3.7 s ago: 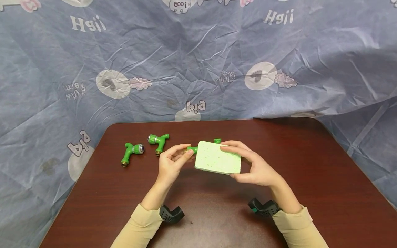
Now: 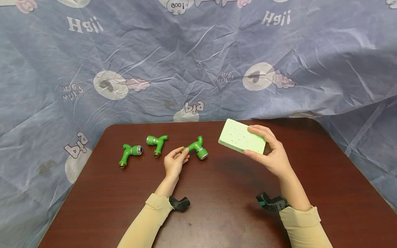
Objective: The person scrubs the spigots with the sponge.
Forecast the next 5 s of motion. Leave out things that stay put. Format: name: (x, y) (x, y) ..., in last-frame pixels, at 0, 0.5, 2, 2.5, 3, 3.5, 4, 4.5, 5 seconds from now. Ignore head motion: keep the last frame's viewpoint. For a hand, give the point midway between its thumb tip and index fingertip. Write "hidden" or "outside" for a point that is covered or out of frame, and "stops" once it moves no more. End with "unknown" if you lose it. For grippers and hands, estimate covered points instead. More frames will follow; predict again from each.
light green sponge: (242, 138) (242, 138) (241, 139) (240, 140) (240, 140) (239, 141) (238, 140) (236, 143) (236, 144)
green spigot: (159, 142) (159, 142) (159, 142) (159, 143) (159, 141) (160, 136) (174, 130) (194, 134) (199, 137)
left hand: (190, 148) (193, 151) (160, 148) (162, 151) (160, 149) (161, 146) (171, 143) (184, 146) (190, 151)

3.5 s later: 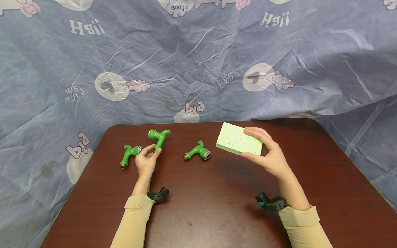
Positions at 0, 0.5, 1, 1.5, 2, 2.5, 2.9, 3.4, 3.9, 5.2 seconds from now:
light green sponge: (239, 141) (238, 140) (236, 142) (236, 144) (231, 151) (217, 159) (215, 160) (218, 158) (234, 146) (239, 137)
green spigot: (161, 136) (175, 130) (194, 134) (199, 137) (203, 144) (208, 140) (208, 141) (207, 139) (204, 143) (208, 146)
left hand: (162, 147) (171, 143) (184, 146) (190, 151) (193, 149) (197, 150) (197, 150) (196, 149) (193, 148) (196, 151)
right hand: (248, 144) (248, 144) (246, 146) (245, 148) (241, 154) (226, 162) (225, 163) (227, 161) (245, 149) (248, 140)

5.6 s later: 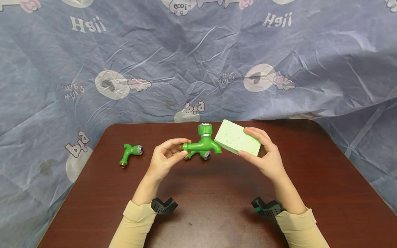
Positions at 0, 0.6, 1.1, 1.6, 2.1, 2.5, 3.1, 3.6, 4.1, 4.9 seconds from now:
light green sponge: (238, 139) (238, 139) (239, 144) (236, 155) (227, 154) (227, 154) (238, 140) (239, 139) stops
green spigot: (205, 144) (202, 142) (198, 137) (197, 135) (198, 134) (199, 135) (201, 138) (200, 137) (202, 140) (202, 144)
left hand: (192, 148) (189, 146) (186, 143) (186, 142) (188, 144) (189, 145) (190, 145) (188, 144) (189, 145) (192, 150)
right hand: (247, 142) (247, 144) (248, 147) (243, 158) (234, 158) (236, 157) (248, 143) stops

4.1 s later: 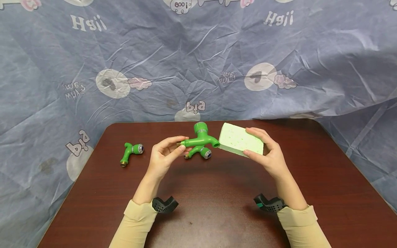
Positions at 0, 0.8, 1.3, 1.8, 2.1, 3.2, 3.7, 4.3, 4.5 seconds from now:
light green sponge: (241, 141) (242, 140) (245, 138) (227, 151) (224, 155) (236, 150) (225, 153) (228, 158) (225, 160)
green spigot: (202, 139) (203, 143) (205, 145) (200, 149) (199, 147) (205, 141) (199, 145) (205, 140) (208, 141)
left hand: (189, 144) (192, 149) (193, 147) (199, 150) (198, 149) (193, 145) stops
right hand: (249, 141) (251, 141) (255, 141) (238, 153) (233, 158) (247, 152) (236, 156) (236, 160) (234, 161)

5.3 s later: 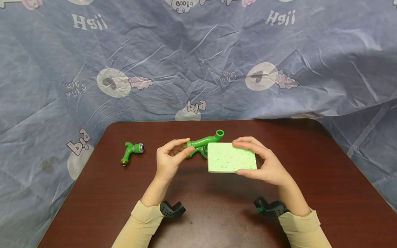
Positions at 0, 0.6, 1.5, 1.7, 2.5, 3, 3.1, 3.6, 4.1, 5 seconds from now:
light green sponge: (231, 158) (228, 153) (227, 154) (228, 153) (230, 154) (228, 157) (227, 158) (228, 152) (228, 151) (223, 162)
green spigot: (208, 140) (201, 146) (200, 148) (201, 148) (203, 147) (202, 148) (200, 148) (202, 146) (202, 146) (210, 143)
left hand: (195, 145) (199, 147) (202, 150) (202, 151) (200, 149) (201, 149) (201, 148) (200, 146) stops
right hand: (241, 159) (239, 156) (237, 157) (238, 156) (239, 156) (237, 158) (236, 159) (237, 154) (237, 154) (232, 163)

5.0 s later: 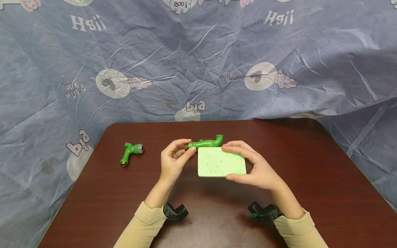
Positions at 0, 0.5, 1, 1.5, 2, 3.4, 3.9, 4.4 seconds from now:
light green sponge: (221, 162) (222, 160) (221, 161) (236, 151) (241, 147) (237, 143) (236, 145) (233, 145)
green spigot: (209, 143) (210, 143) (209, 142) (203, 139) (204, 140) (206, 141) (204, 140) (202, 139)
left hand: (197, 145) (199, 146) (198, 146) (191, 141) (191, 141) (193, 143) (191, 142) (190, 141)
right hand: (231, 163) (231, 162) (231, 162) (245, 153) (250, 149) (246, 146) (246, 148) (241, 150)

